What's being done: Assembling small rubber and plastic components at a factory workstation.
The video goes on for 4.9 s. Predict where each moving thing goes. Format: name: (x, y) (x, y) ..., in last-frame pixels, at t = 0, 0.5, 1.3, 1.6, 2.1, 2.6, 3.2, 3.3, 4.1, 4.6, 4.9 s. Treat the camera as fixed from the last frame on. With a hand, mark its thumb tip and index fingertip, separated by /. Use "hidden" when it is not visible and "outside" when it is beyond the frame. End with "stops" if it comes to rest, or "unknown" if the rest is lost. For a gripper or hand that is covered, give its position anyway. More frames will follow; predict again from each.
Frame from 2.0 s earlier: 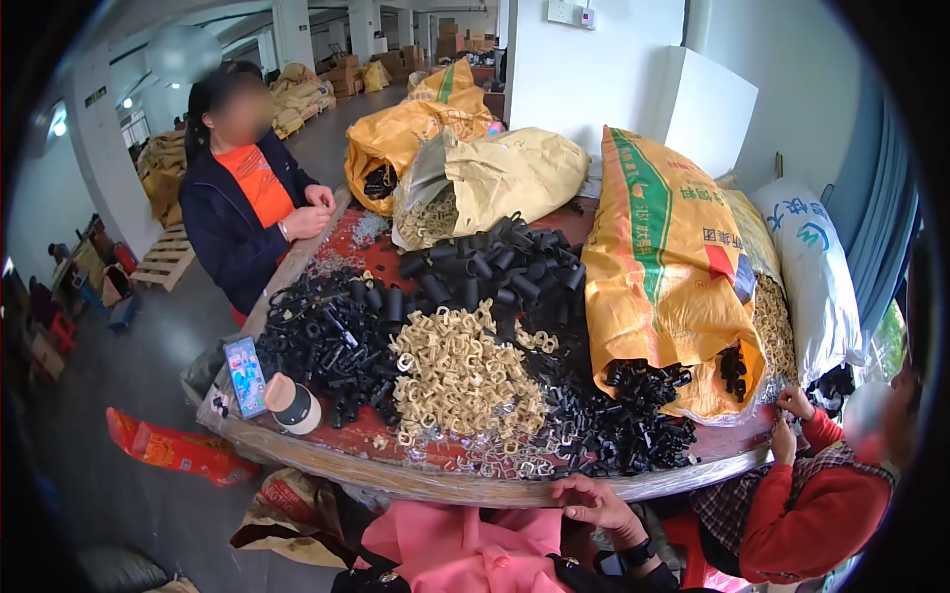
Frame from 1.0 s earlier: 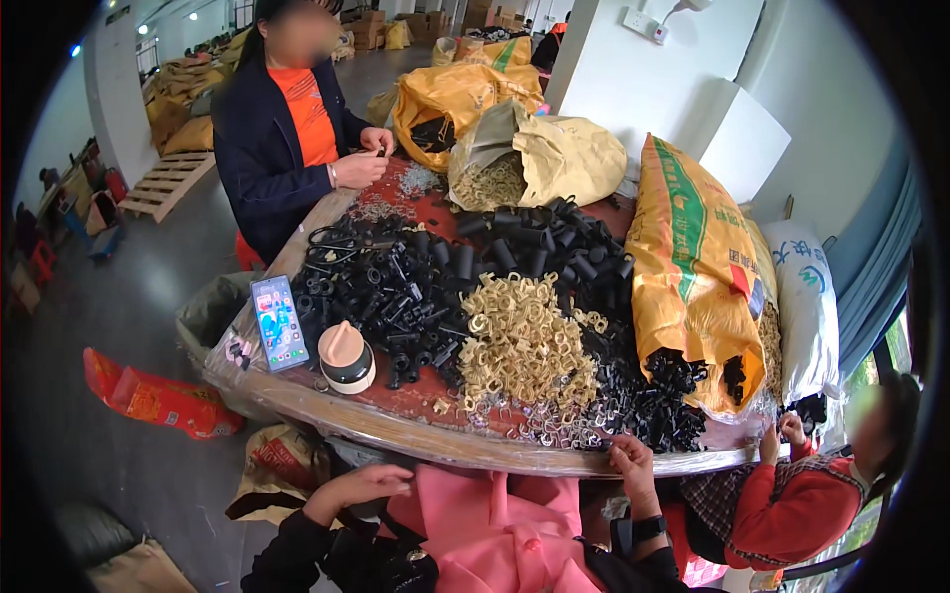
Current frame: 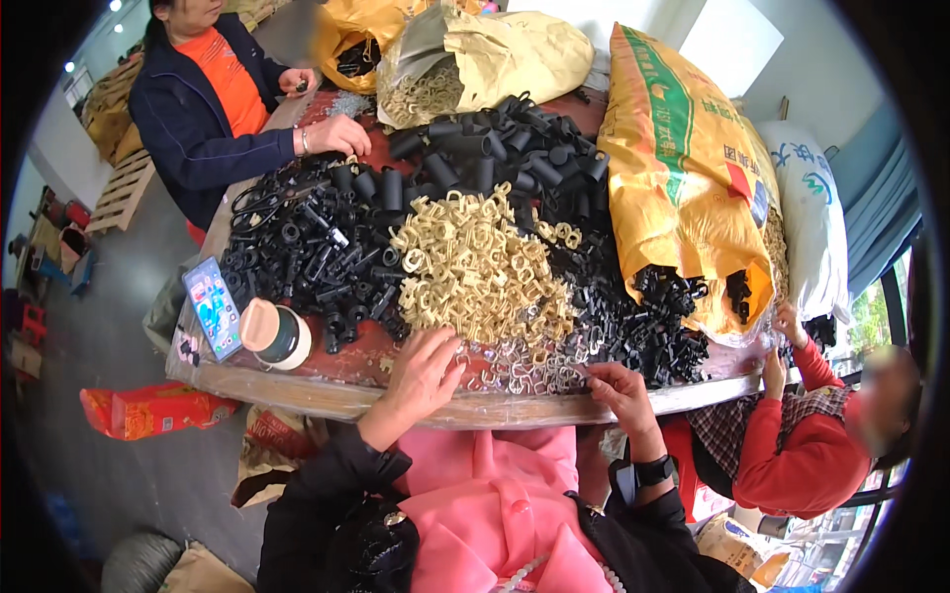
large yellow woven sack with green stripe: (686, 178) (686, 178) (686, 178) (686, 178) (691, 189) (691, 169) (676, 156) (677, 153) (680, 216) stops
left hand: (460, 366)/(457, 341) (464, 371)/(463, 350) (455, 367)/(455, 347) (451, 362)/(453, 344) (455, 366)/(455, 346) (460, 364)/(459, 346) (462, 366)/(461, 348) (462, 365)/(461, 349) (467, 367)/(466, 354) (478, 367)/(478, 347) (450, 326)/(445, 305)
right hand: (593, 378)/(590, 369) (527, 230)/(534, 213) (512, 230)/(517, 219) (512, 246)/(517, 234) (630, 231)/(636, 224) (712, 203)/(708, 209) (740, 181)/(737, 187) (740, 181)/(736, 187) (564, 346)/(568, 329) (563, 342)/(568, 343) (582, 350)/(578, 355)

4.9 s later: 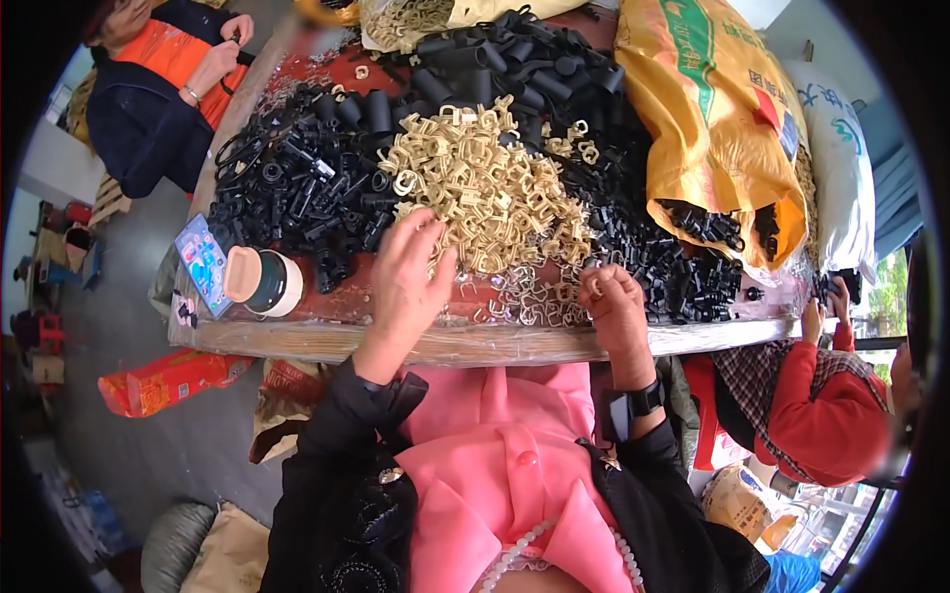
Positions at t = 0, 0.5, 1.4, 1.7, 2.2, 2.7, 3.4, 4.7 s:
small black plastic fitting: hidden hidden (443, 293) (469, 301) (471, 299) (495, 306) (495, 325) (484, 298)
left hand: (449, 250)/(441, 226) (378, 237)/(369, 219) (470, 298)/(469, 283) (494, 300)/(489, 296) (496, 307)/(496, 299) (477, 307)/(494, 292) (491, 326)/(507, 317) (467, 306)/(482, 298)
right hand: (601, 273)/(596, 280) (581, 293)/(576, 300) (496, 287)/(497, 286) (502, 303)/(501, 316) (507, 304)/(503, 317) (502, 325)/(503, 317) (502, 333)/(505, 330) (542, 286)/(550, 283)

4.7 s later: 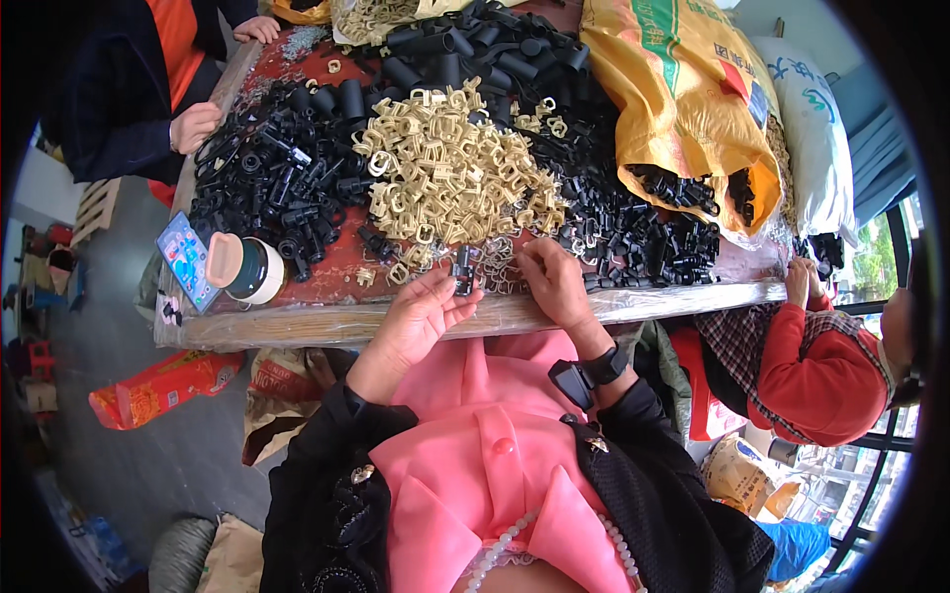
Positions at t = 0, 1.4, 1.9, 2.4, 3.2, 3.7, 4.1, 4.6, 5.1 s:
small black plastic fitting: (463, 271) (480, 269) (465, 276) (472, 263) (487, 269) (488, 270) (495, 265) (504, 272) (508, 262)
left hand: (447, 281)/(462, 272) (458, 281)/(480, 269) (448, 281)/(468, 266) (452, 273)/(464, 257) (467, 276)/(482, 265) (477, 286)/(490, 276) (479, 290)/(494, 275) (489, 285)/(502, 271) (496, 277)/(509, 266)
right hand: (520, 258)/(527, 255) (502, 286)/(502, 278) (506, 288)/(508, 284) (520, 251)/(518, 259) (499, 277)/(499, 273) (500, 294)/(500, 289) (503, 283)/(511, 269) (512, 276)/(510, 266) (515, 271)/(512, 267)

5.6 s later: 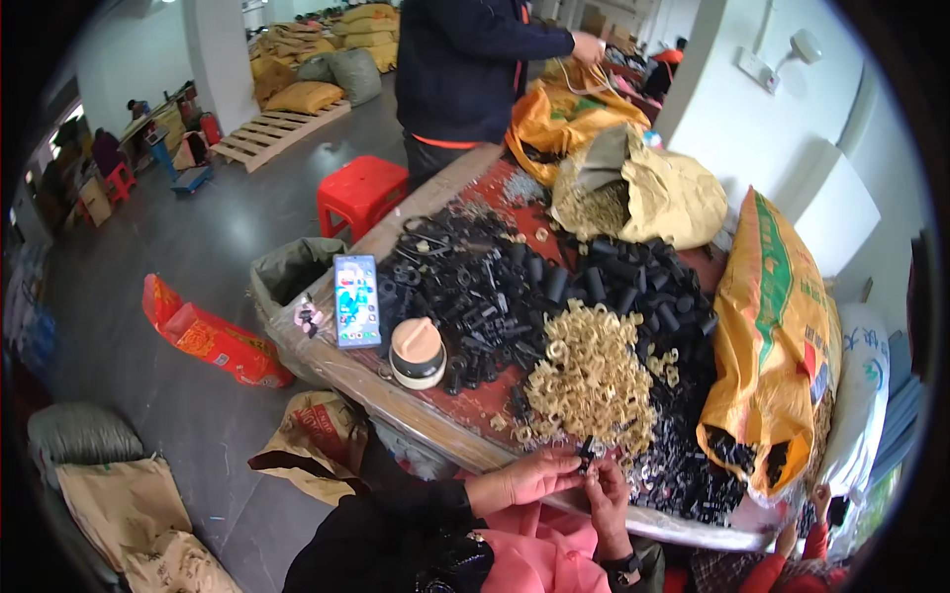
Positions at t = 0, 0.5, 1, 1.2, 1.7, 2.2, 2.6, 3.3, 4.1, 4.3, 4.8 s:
small black plastic fitting: (586, 454) (586, 450) (586, 460) (583, 461) (568, 447) (580, 455) (589, 462) (591, 464) (581, 456) (579, 456) (599, 455)
beige plastic ring clip: hidden (601, 467) hidden hidden hidden hidden hidden (585, 479) (574, 467) (572, 465) (593, 466)
left hand: (573, 461)/(587, 454) (574, 457)/(583, 451) (573, 466)/(580, 460) (571, 467)/(578, 462) (559, 453)/(563, 448) (568, 461)/(577, 453) (577, 474)/(587, 462) (573, 473)/(581, 464) (570, 462)/(576, 463) (569, 465)/(575, 463) (588, 466)/(595, 462)
right hand: (590, 471)/(592, 465) (599, 471)/(604, 460) (604, 475)/(602, 475) (602, 470)/(600, 475) (594, 449)/(599, 440) (587, 461)/(580, 464) (595, 467)/(587, 469) (598, 476)/(595, 477) (631, 462)/(639, 451) (632, 460)/(639, 451) (613, 473)/(613, 458)

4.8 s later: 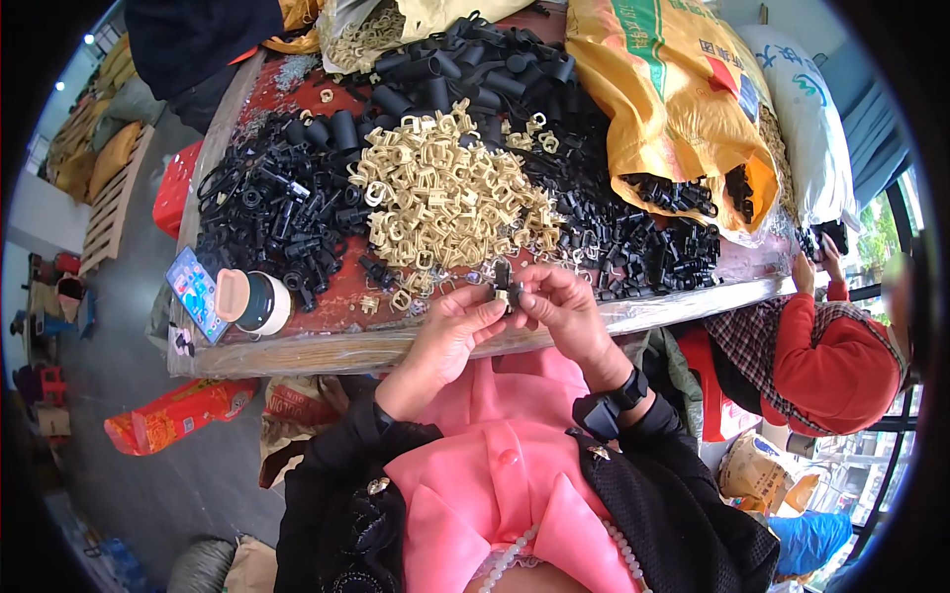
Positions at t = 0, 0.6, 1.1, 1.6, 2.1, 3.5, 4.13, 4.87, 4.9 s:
small black plastic fitting: (502, 282) (493, 296) (475, 293) (473, 286) (495, 283) (484, 314) (500, 290) hidden hidden
beige plastic ring clip: (502, 298) (485, 304) (477, 302) (469, 300) hidden hidden hidden hidden hidden
black cylindrical sleeve: hidden hidden (488, 128) (544, 132) (534, 279) (512, 322) (523, 310) (502, 353) (494, 357)
left hand: (494, 302)/(504, 292) (478, 298)/(496, 302) (463, 297)/(473, 287) (460, 294)/(468, 280) (470, 279)/(481, 267) (485, 309)/(479, 273) (499, 314)/(495, 268) (487, 281)/(481, 235) (479, 272)/(477, 231)
right hand: (524, 298)/(515, 280) (508, 300)/(509, 276) (487, 141)/(503, 129) (553, 134)/(538, 125) (539, 256)/(517, 255) (509, 365)/(461, 290) (551, 316)/(493, 267) (520, 377)/(474, 333) (514, 379)/(468, 339)

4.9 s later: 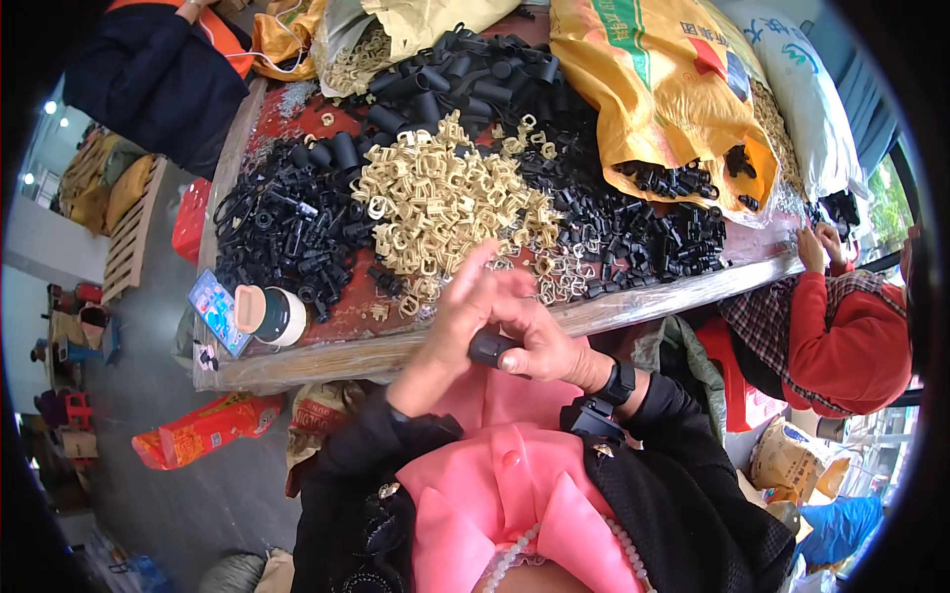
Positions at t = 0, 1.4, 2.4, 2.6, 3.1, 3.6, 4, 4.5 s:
small black plastic fitting: (386, 280) (379, 273) (430, 295) (425, 303) (444, 299) (466, 300) (471, 307) (479, 309)
left hand: (473, 269)/(474, 233) (381, 270)/(383, 272) (442, 314)/(442, 294) (444, 312)/(439, 297) (440, 304)/(452, 287) (453, 310)/(470, 298) (461, 319)/(483, 308) (465, 317)/(483, 307)
right hand: (510, 369)/(470, 335) (518, 292)/(519, 285) (502, 299)/(499, 292) (491, 284)/(491, 277) (487, 279)/(491, 273) (480, 318)/(479, 308) (482, 328)/(482, 321) (515, 298)/(514, 289)

